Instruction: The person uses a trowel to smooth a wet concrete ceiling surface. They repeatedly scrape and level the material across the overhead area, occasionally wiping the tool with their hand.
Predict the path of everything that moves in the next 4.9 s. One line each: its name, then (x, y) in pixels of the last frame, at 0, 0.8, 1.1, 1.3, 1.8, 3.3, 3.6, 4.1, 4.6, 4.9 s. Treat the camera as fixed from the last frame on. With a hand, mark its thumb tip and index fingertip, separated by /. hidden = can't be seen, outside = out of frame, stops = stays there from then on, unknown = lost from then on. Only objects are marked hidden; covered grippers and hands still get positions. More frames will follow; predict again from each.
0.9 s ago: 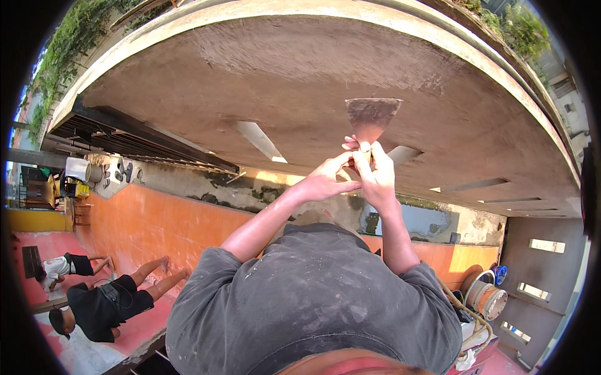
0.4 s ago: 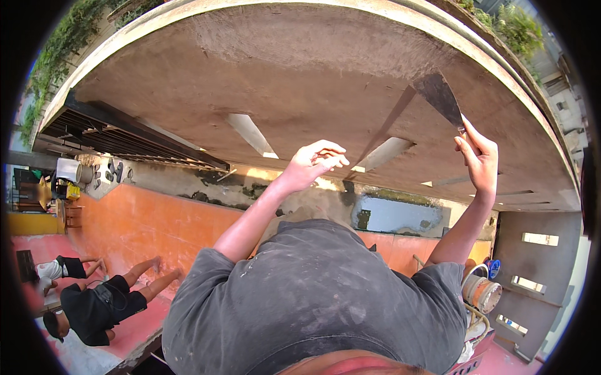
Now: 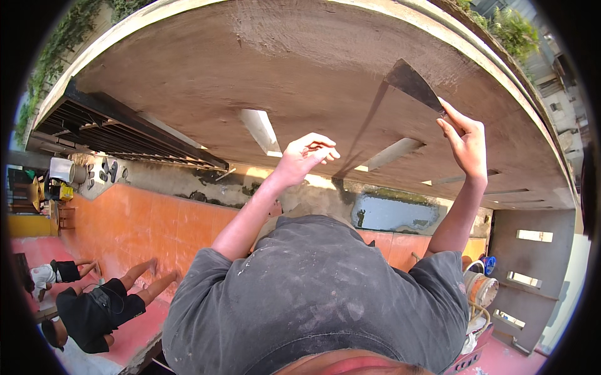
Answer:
metal putty knife: (420, 88) (291, 51) (245, 63) (307, 55) (261, 75) (300, 86) (289, 77) (288, 82) (285, 120) (290, 129)
left hand: (326, 151)/(332, 145) (272, 140)/(280, 137) (274, 152)/(283, 149) (260, 144)/(269, 141) (264, 144)/(275, 123) (283, 60)/(296, 85) (272, 53)/(288, 77) (276, 59)/(287, 84) (274, 102)/(288, 116) (252, 88)/(264, 86)
right hand: (441, 123)/(440, 98) (317, 79)/(322, 62) (270, 91)/(276, 69) (329, 88)/(337, 67) (281, 109)/(286, 97) (304, 116)/(300, 131) (298, 106)/(301, 124) (290, 112)/(289, 126) (282, 153)/(273, 146) (281, 165)/(277, 148)

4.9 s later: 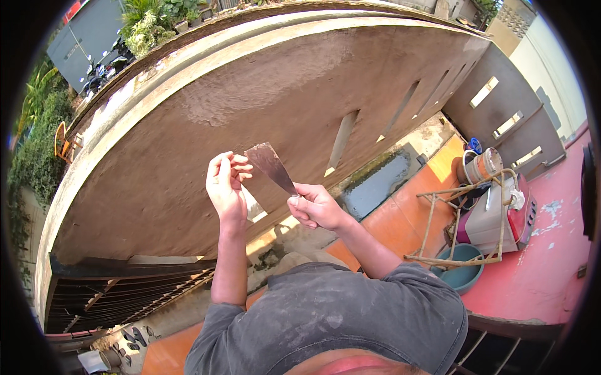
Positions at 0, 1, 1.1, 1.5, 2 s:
metal putty knife: (274, 170) (286, 149) (288, 148) (291, 150) (309, 153)
left hand: (223, 161)/(231, 154) (200, 154)/(201, 156) stops
right hand: (290, 198)/(276, 191) (301, 178)/(287, 161) (302, 178)/(288, 161) (306, 179)/(292, 161) (321, 183)/(310, 163)

